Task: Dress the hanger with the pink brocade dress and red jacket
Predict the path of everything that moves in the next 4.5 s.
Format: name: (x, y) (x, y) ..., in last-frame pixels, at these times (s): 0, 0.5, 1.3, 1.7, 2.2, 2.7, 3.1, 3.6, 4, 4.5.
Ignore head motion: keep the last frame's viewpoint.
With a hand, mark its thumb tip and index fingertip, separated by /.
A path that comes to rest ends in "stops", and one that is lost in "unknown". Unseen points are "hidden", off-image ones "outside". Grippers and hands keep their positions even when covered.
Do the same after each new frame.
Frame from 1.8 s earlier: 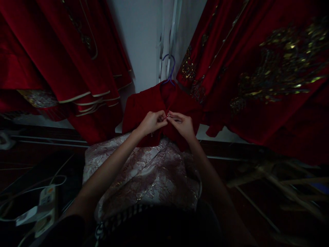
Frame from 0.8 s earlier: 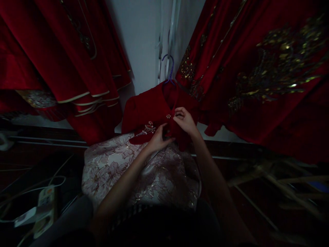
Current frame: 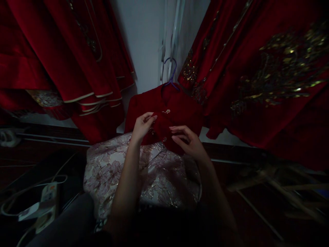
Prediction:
left hand: (157, 117)/(157, 117) (165, 129)/(162, 130) (151, 126)/(150, 123) (151, 126)/(149, 123) (152, 126)/(150, 124) (151, 126)/(150, 124) (151, 128)/(150, 126) (156, 136)/(154, 130) (154, 137)/(151, 134) (159, 140)/(158, 140)
right hand: (174, 137)/(172, 131) (161, 138)/(166, 132) (162, 128)/(161, 125) (155, 123)/(155, 121) (155, 123)/(153, 120) (155, 124)/(153, 122) (160, 125)/(156, 122) (166, 142)/(164, 139) (170, 138)/(171, 136) (161, 138)/(161, 137)

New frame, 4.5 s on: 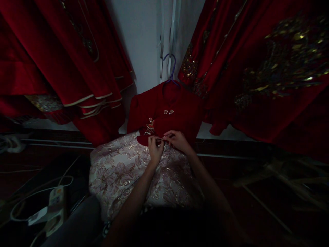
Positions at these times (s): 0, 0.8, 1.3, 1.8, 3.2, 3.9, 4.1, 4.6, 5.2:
left hand: (162, 140)/(161, 139) (163, 140)/(162, 139) (163, 141)/(163, 139) (164, 140)/(162, 138) (156, 124)/(155, 123) (172, 119)/(171, 115) (174, 115)/(173, 114) (175, 115)/(175, 113) (173, 110)/(173, 114)
right hand: (164, 137)/(165, 136) (165, 137)/(163, 135) (165, 136)/(163, 136) (171, 132)/(169, 131) (171, 142)/(171, 140) (181, 147)/(179, 146) (184, 147)/(182, 146) (185, 145)/(182, 142) (184, 142)/(181, 140)

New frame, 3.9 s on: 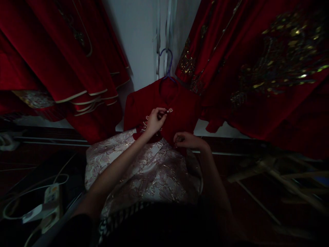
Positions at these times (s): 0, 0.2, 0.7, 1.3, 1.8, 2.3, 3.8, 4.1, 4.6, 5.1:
red jacket with jeweled clasps: (163, 111) (163, 112) (163, 113) (163, 114) (162, 113) (156, 98) hidden (116, 121) (124, 150) (124, 150)
pink brocade dress: (147, 169) (147, 169) (147, 169) (147, 169) (147, 169) (147, 169) (148, 163) (149, 164) stops
purple hanger: (168, 75) (168, 75) (168, 75) (168, 75) (168, 75) (168, 75) (168, 84) stops
left hand: (168, 116)/(167, 112) (170, 113)/(169, 112) (170, 113)/(171, 110) (169, 108)/(169, 111) (154, 104)/(153, 88) (125, 95)/(125, 92) unknown
right hand: (177, 145)/(175, 144) (180, 145)/(178, 143) (181, 143)/(178, 140) (179, 140)/(177, 137) (162, 103)/(165, 99) (193, 94)/(192, 91) (194, 97)/(199, 104) unknown

